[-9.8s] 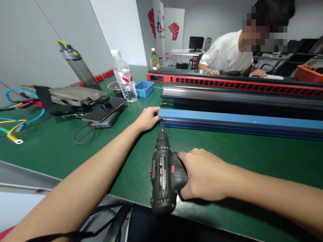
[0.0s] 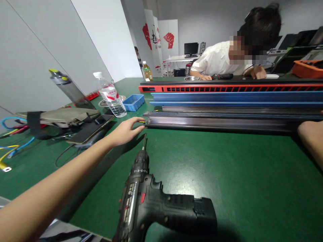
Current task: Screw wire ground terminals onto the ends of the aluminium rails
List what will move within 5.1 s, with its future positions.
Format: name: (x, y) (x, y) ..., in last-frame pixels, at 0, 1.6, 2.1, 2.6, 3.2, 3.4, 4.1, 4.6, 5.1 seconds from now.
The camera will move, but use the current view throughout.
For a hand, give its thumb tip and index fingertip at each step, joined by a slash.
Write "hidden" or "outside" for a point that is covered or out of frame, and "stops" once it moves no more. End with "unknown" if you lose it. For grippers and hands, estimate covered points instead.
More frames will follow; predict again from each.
black cordless drill: (140, 203) (140, 203) (140, 203) (140, 203) (140, 203) (140, 203) (147, 204) (151, 204) (153, 202)
dark grey aluminium rail: (232, 122) (217, 127) (205, 125) (216, 124) (208, 128) (209, 128) (200, 130) stops
left hand: (146, 126)/(145, 121) (143, 132)/(147, 125) (144, 130)/(146, 129) (145, 127)/(147, 127) (145, 128)/(149, 127) (145, 129)/(148, 128) (140, 136)/(151, 134) stops

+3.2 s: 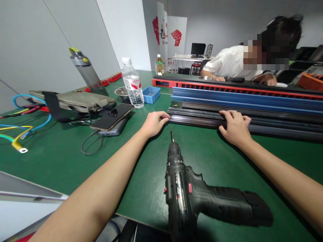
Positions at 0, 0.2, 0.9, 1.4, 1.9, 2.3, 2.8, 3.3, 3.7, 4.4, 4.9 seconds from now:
black cordless drill: (186, 193) (186, 193) (182, 192) (182, 193) (182, 192) (182, 189) (183, 189) (183, 189) (183, 189) (181, 188) (178, 173)
left hand: (168, 120)/(170, 120) (168, 120)/(170, 120) (164, 127)/(173, 126) (165, 126)/(175, 127) (166, 127)/(175, 128) (157, 121)/(164, 116) (163, 122)/(163, 124) (164, 119)/(162, 123) (165, 119)/(161, 124) (166, 118)/(164, 121) (166, 118)/(165, 120)
right hand: (220, 123)/(218, 113) (221, 124)/(219, 114) (202, 213)/(181, 173) (204, 208)/(181, 167) (207, 207)/(180, 165) (197, 192)/(183, 162) (223, 122)/(221, 115) (223, 122)/(222, 118) (224, 123)/(222, 118) (200, 214)/(197, 182) (192, 186)/(194, 171)

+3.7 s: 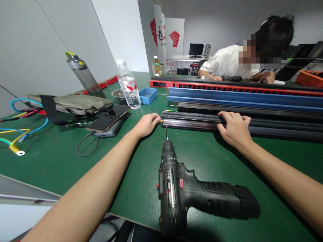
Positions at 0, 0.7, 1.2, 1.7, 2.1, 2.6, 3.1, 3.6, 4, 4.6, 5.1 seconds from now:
black cordless drill: (177, 189) (177, 188) (174, 173) (174, 168) (174, 167) (170, 174) (164, 178) (164, 176) (163, 174) stops
dark grey aluminium rail: (239, 125) (235, 126) (234, 124) (233, 125) (233, 126) (234, 129) (229, 129) (228, 129) (231, 129) (233, 130) (235, 130)
left hand: (161, 119)/(157, 124) (162, 119)/(160, 121) (162, 119)/(161, 121) (162, 119)/(161, 121) (161, 119)/(162, 120) (162, 119)/(165, 123) (162, 119)/(164, 124) (164, 117)/(162, 125) (164, 119)/(162, 123) (164, 119)/(163, 125) (168, 117)/(160, 126)
right hand: (219, 122)/(217, 117) (194, 213)/(191, 182) (185, 186)/(189, 170) (185, 181)/(189, 167) (184, 180)/(189, 166) (183, 189)/(186, 175) (178, 197)/(185, 186) (177, 197)/(186, 186) (177, 197)/(185, 184) (174, 199)/(181, 182) (174, 200)/(181, 181)

